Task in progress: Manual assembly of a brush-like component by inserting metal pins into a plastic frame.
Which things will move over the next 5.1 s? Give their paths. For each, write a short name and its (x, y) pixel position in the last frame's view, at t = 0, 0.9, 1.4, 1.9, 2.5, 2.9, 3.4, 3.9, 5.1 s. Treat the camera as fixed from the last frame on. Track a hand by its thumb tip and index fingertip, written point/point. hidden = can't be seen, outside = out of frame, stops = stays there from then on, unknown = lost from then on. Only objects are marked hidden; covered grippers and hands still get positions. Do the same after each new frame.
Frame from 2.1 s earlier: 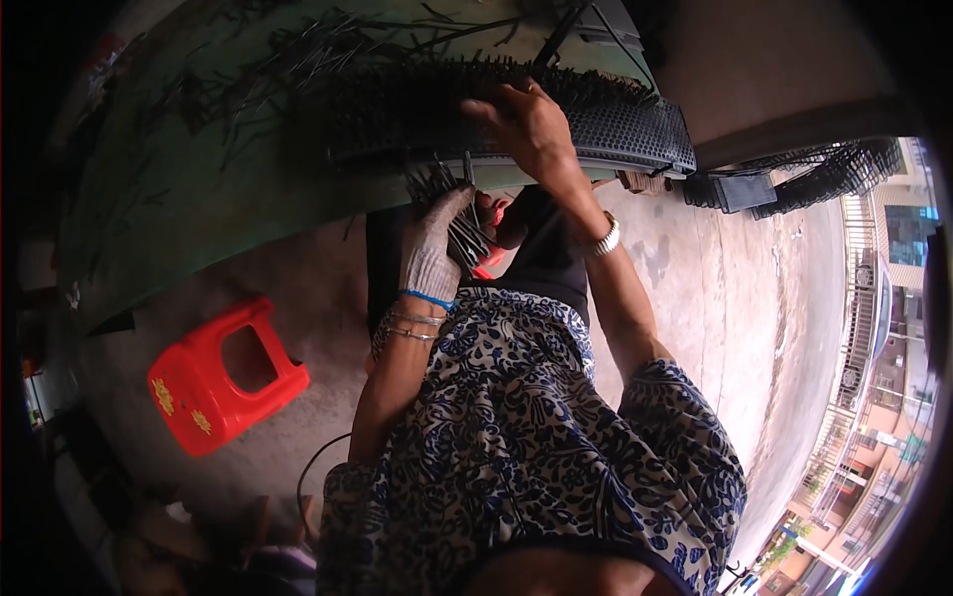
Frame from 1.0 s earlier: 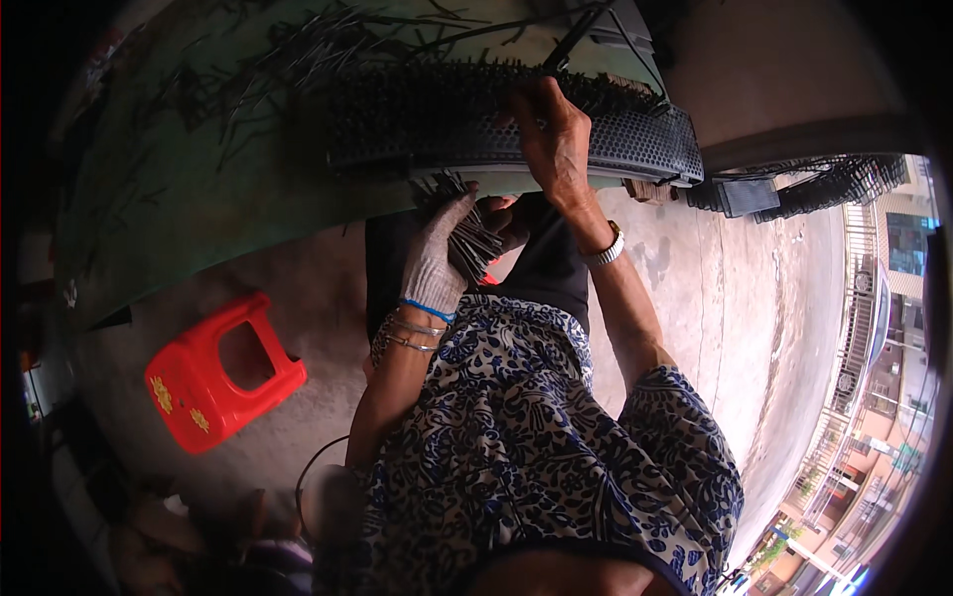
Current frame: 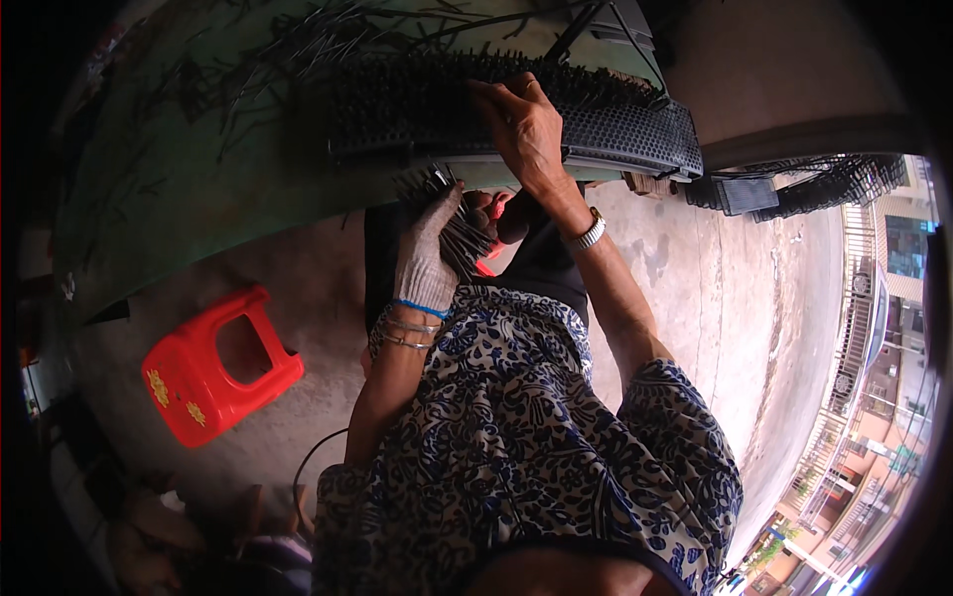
right hand: (484, 101)/(481, 87) (485, 99)/(486, 88) (499, 135)/(499, 133) (491, 111)/(491, 97) (501, 141)/(500, 138) (504, 104)/(499, 101) (491, 149)/(492, 147) (496, 96)/(496, 92) (494, 109)/(491, 99)

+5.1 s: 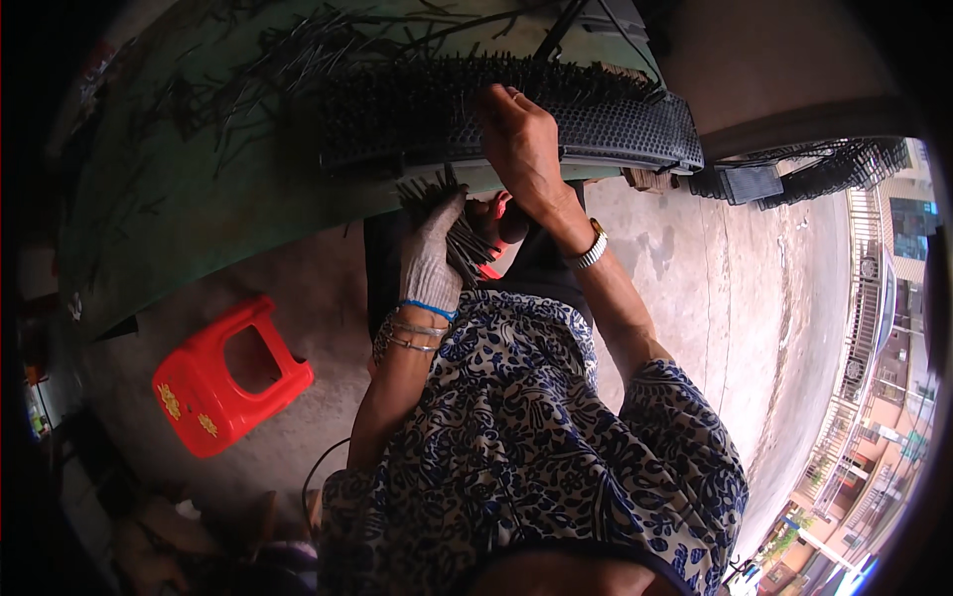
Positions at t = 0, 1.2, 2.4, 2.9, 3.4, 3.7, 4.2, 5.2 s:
bundle of thin dark metal pins: (454, 225) (467, 213) (478, 214) (481, 215) (478, 214) (480, 215) (473, 216) (481, 218)
left hand: (456, 194)/(468, 192) (472, 176)/(482, 177) (491, 181)/(502, 187) (492, 181)/(502, 184) (486, 176)/(493, 177) (488, 178)/(494, 177) (485, 175)/(492, 173) (491, 181)/(496, 178)
right hand: (483, 112)/(479, 102) (535, 102)/(537, 99) (503, 70)/(501, 61) (487, 95)/(486, 83) (483, 90)/(485, 76) (491, 95)/(494, 79) (529, 95)/(534, 89) (499, 161)/(501, 161)

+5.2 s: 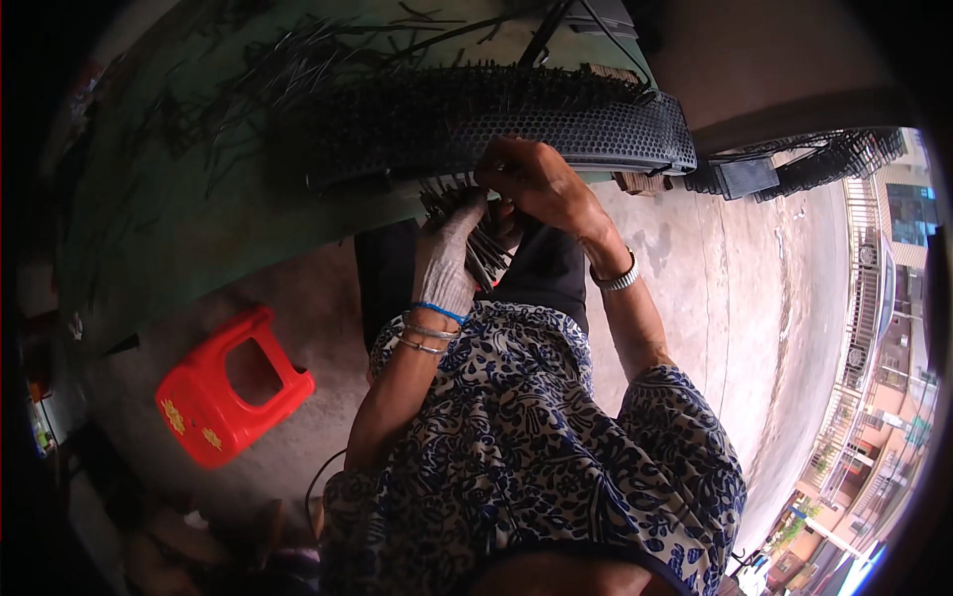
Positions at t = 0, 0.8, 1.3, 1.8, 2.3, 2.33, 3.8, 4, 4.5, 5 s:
right hand: (486, 174)/(489, 173) (510, 108)/(510, 96) (508, 156)/(503, 151) (538, 94)/(535, 86) (520, 106)/(516, 98) (518, 109)/(514, 100) (496, 101)/(498, 96) (477, 107)/(482, 101) (479, 107)/(480, 95) (487, 104)/(491, 98)

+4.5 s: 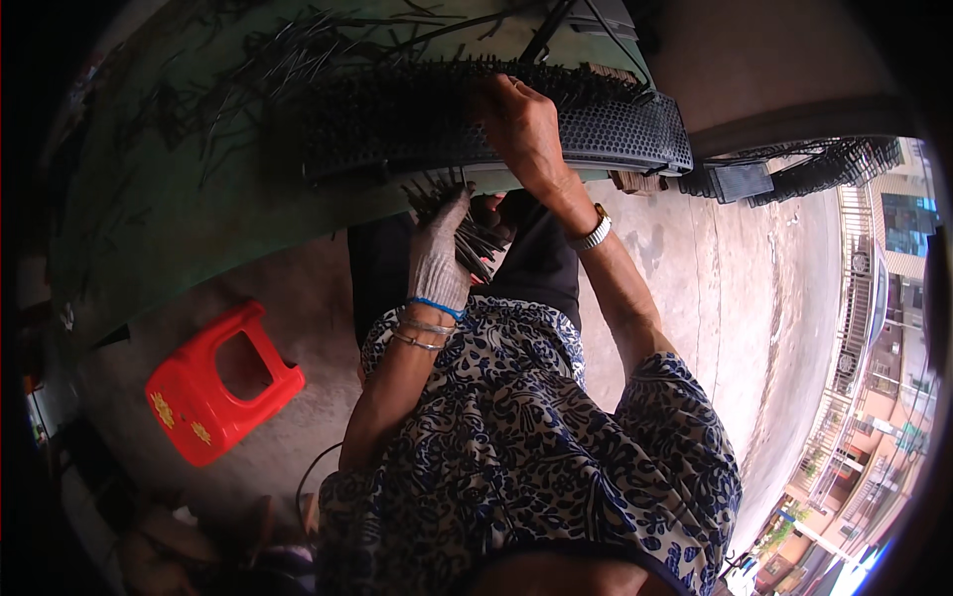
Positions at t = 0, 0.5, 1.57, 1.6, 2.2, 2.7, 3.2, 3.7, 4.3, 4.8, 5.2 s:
right hand: (477, 102)/(479, 90) (486, 99)/(490, 94) (484, 165)/(480, 160) (486, 164)/(483, 160) (486, 116)/(485, 108) (482, 116)/(484, 105) (491, 161)/(489, 160) (504, 91)/(507, 89) (490, 114)/(493, 102) (507, 108)/(509, 108) (468, 114)/(466, 101)

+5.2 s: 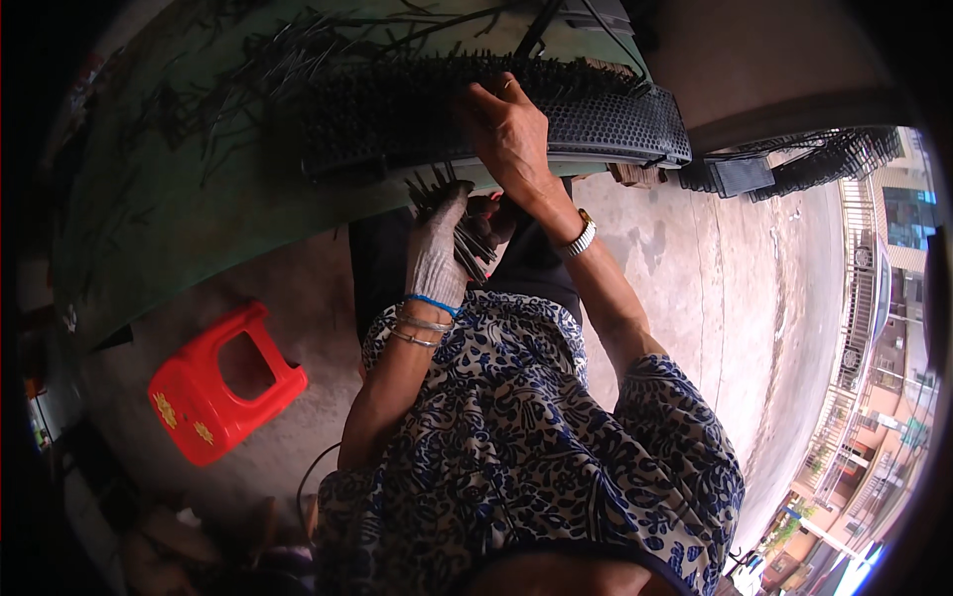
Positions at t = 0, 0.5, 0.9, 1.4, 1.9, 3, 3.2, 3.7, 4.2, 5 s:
bundle of thin dark metal pins: (460, 225) (466, 227) (470, 226) (468, 227) (461, 226) (457, 227) (464, 225) (464, 227) (465, 228) (484, 219)
left hand: (462, 186)/(475, 187) (464, 184)/(475, 180) (469, 185)/(480, 185) (469, 188)/(480, 188) (461, 184)/(474, 180) (459, 184)/(473, 182) (465, 186)/(477, 182) (463, 190)/(479, 190) (466, 191)/(482, 194) (490, 171)/(506, 180)
right hand: (466, 107)/(465, 94) (477, 160)/(474, 160) (505, 91)/(506, 91) (476, 113)/(476, 95) (505, 112)/(508, 108) (499, 134)/(499, 130) (509, 103)/(514, 101) (500, 109)/(497, 100) (481, 120)/(483, 110) (527, 87)/(529, 86)

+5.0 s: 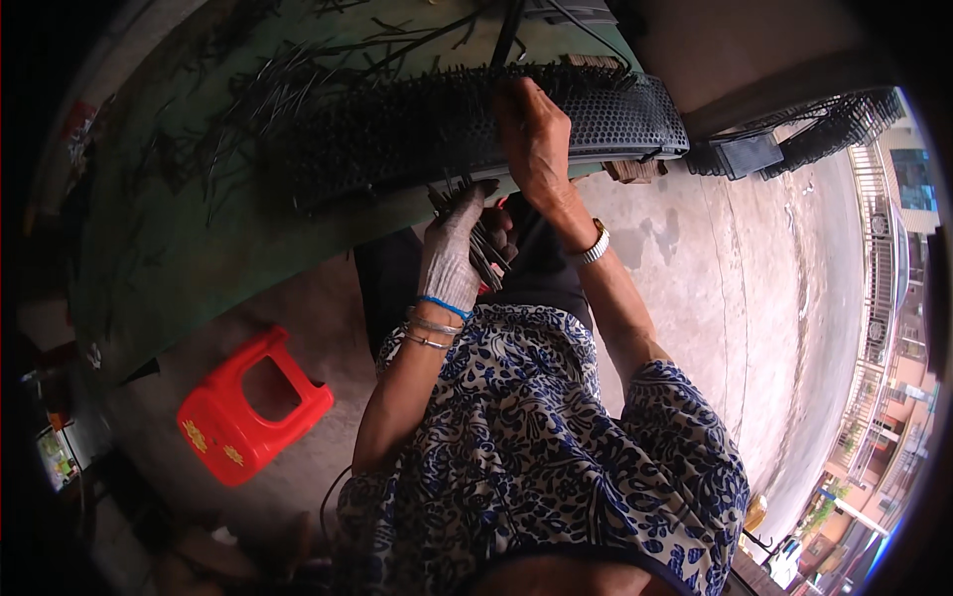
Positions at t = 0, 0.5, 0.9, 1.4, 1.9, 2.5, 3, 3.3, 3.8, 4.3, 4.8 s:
bundle of thin dark metal pins: (475, 237) (476, 240) (473, 241) (467, 245) (468, 245) (466, 245) (472, 247) (470, 249) (463, 247) (455, 255) (450, 247)
left hand: (475, 189)/(493, 195) (487, 198)/(500, 207) (485, 206)/(494, 211) (475, 201)/(485, 205) (472, 196)/(483, 198) (477, 199)/(488, 208) (488, 199)/(495, 213) (493, 210)/(498, 223) (462, 206)/(478, 202) (451, 212)/(465, 211) (480, 200)/(491, 203)
right hand: (500, 98)/(502, 96) (479, 158)/(474, 143) (507, 111)/(507, 112) (458, 121)/(450, 105) (486, 155)/(485, 151) (480, 117)/(479, 108) (456, 133)/(454, 119) (471, 177)/(463, 168) (486, 110)/(484, 106) (478, 150)/(471, 134) (574, 300)/(568, 308)

